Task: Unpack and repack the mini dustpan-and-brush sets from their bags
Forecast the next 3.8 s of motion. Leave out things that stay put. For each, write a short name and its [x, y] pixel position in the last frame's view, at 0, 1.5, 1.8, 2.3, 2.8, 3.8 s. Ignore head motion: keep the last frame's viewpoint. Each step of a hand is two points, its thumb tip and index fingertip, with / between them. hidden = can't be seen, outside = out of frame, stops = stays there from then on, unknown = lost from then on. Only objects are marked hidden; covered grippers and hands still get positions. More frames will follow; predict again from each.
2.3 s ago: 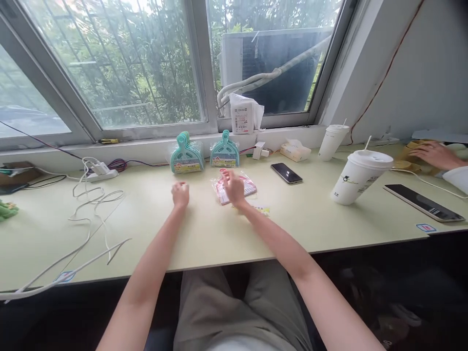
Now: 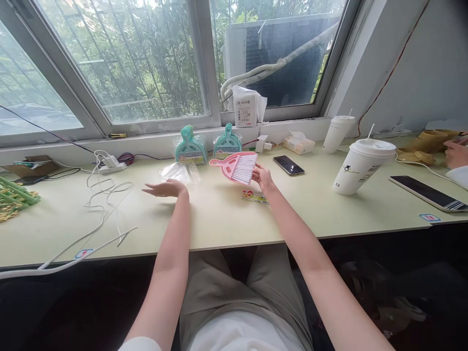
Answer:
pink mini dustpan: [238, 167] [230, 185] [232, 185] [231, 190] [232, 188] [228, 189]
pink mini brush with white bristles: [240, 168] [227, 186] [228, 187] [231, 186] [230, 186] [275, 168]
left hand: [182, 167]/[178, 165] [217, 169]/[222, 171] [219, 169]/[223, 174] [223, 171]/[227, 173] [220, 171]/[224, 172] [216, 181]/[213, 182]
right hand: [252, 170]/[251, 163] [220, 173]/[225, 170] [223, 176]/[226, 174] [227, 176]/[230, 179] [223, 176]/[228, 177] [261, 163]/[268, 166]

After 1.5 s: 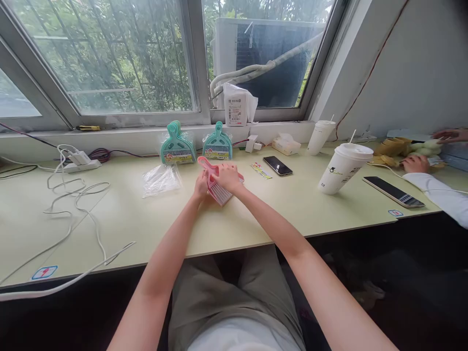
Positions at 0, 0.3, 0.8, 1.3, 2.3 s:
pink mini brush with white bristles: [219, 187] [220, 188] [223, 188] [221, 187] [265, 170]
left hand: [208, 169]/[214, 172] [211, 170]/[215, 175] [215, 172]/[219, 173] [212, 172]/[216, 173] [207, 182]/[204, 183]
right hand: [212, 174]/[216, 170] [215, 177]/[218, 175] [219, 177]/[222, 180] [215, 177]/[220, 178] [255, 164]/[261, 167]

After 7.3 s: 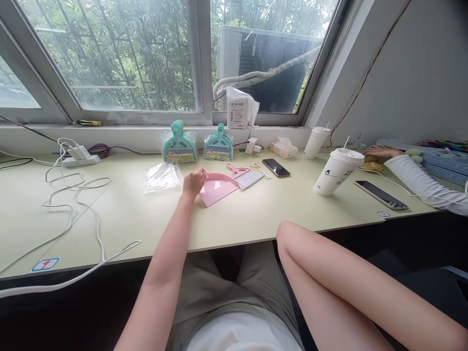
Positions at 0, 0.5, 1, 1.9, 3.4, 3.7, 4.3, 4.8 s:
pink mini dustpan: [217, 188] [217, 189] [216, 188] [220, 193] [233, 190] [230, 187] [230, 188] [231, 191]
pink mini brush with white bristles: [246, 176] [246, 176] [246, 176] [245, 182] [236, 188] [230, 185] stops
left hand: [204, 174]/[206, 173] [201, 171]/[202, 172] [195, 174]/[195, 174] [207, 181]/[202, 189] [213, 188]/[219, 184] [213, 185]/[217, 185] stops

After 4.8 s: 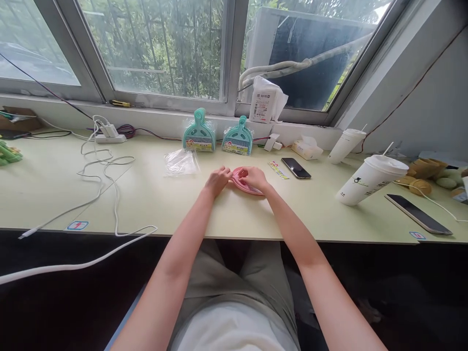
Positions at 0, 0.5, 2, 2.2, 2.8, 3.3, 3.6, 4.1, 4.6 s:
pink mini dustpan: [246, 185] [250, 186] [234, 169] [221, 165] [223, 165] [227, 166] [232, 167] [231, 162] [238, 163]
pink mini brush with white bristles: [246, 182] [251, 184] [235, 170] [222, 166] [224, 167] [228, 168] [233, 166] [232, 163] [238, 162]
colorful paper label card: [279, 170] [279, 170] [279, 170] [279, 169] [262, 172] [261, 156] [242, 170] [243, 168] [248, 164]
left hand: [226, 179]/[230, 179] [230, 182]/[234, 182] [227, 163]/[222, 159] [211, 160]/[209, 158] [217, 168]/[213, 159] [223, 162]/[219, 158] [233, 167]/[223, 158] [232, 169]/[217, 157] [210, 160]/[207, 150]
right hand: [241, 180]/[239, 178] [246, 181]/[242, 180] [268, 162]/[268, 156] [268, 172]/[272, 167] [265, 176]/[268, 169] [248, 163]/[247, 164] [243, 172]/[245, 172] [242, 166]/[241, 165] [246, 168]/[246, 164]

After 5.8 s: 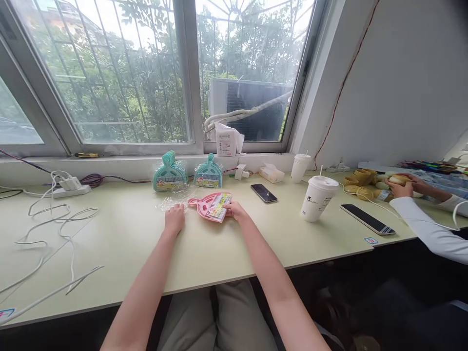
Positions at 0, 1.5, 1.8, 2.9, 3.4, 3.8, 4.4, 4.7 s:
pink mini dustpan: [213, 208] [203, 202] [209, 197] [213, 191] stops
pink mini brush with white bristles: [214, 206] [204, 202] [209, 197] [213, 191] stops
clear plastic bag: [170, 205] [180, 185] [182, 188] [210, 192] [209, 192] [213, 191] stops
colorful paper label card: [219, 206] [209, 204] [214, 199] stops
left hand: [182, 211]/[186, 205] [180, 199]/[177, 194] [186, 200]/[184, 195] [210, 202]/[215, 200] [208, 204]/[205, 192] [210, 204]/[213, 197] stops
right hand: [223, 206]/[223, 202] [212, 204]/[214, 199] [216, 201]/[219, 196] [219, 197]/[223, 194] stops

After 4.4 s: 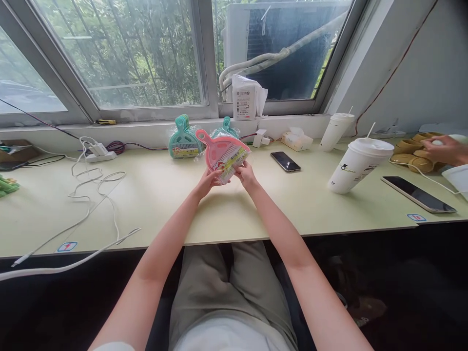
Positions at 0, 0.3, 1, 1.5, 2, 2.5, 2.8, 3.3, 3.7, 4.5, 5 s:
pink mini dustpan: [224, 156] [224, 157] [213, 163] [218, 165] [219, 168] [226, 167] [224, 167] [225, 168] [227, 168] [219, 160] [187, 154]
pink mini brush with white bristles: [225, 157] [225, 157] [213, 163] [218, 165] [219, 169] [226, 168] [225, 168] [225, 169] [227, 169] [220, 162] [187, 156]
clear plastic bag: [224, 153] [224, 155] [214, 165] [219, 167] [219, 169] [224, 168] [224, 169] [225, 170] [227, 169] [219, 161] [187, 154]
colorful paper label card: [231, 164] [231, 163] [219, 168] [222, 170] [223, 174] [229, 175] [229, 176] [230, 176] [230, 176] [221, 170] [189, 163]
left hand: [223, 172]/[223, 162] [222, 174]/[224, 164] [207, 173]/[211, 168] [206, 172]/[211, 167] [212, 176]/[219, 172] [218, 180]/[225, 178] unknown
right hand: [232, 165]/[236, 161] [232, 165]/[236, 161] [240, 172]/[236, 158] [234, 178]/[236, 155] [237, 170]/[236, 170] [238, 169]/[241, 169] [238, 170]/[243, 169] [240, 172]/[245, 173] [239, 171]/[245, 160] [233, 172]/[236, 164] [205, 163]/[206, 162]

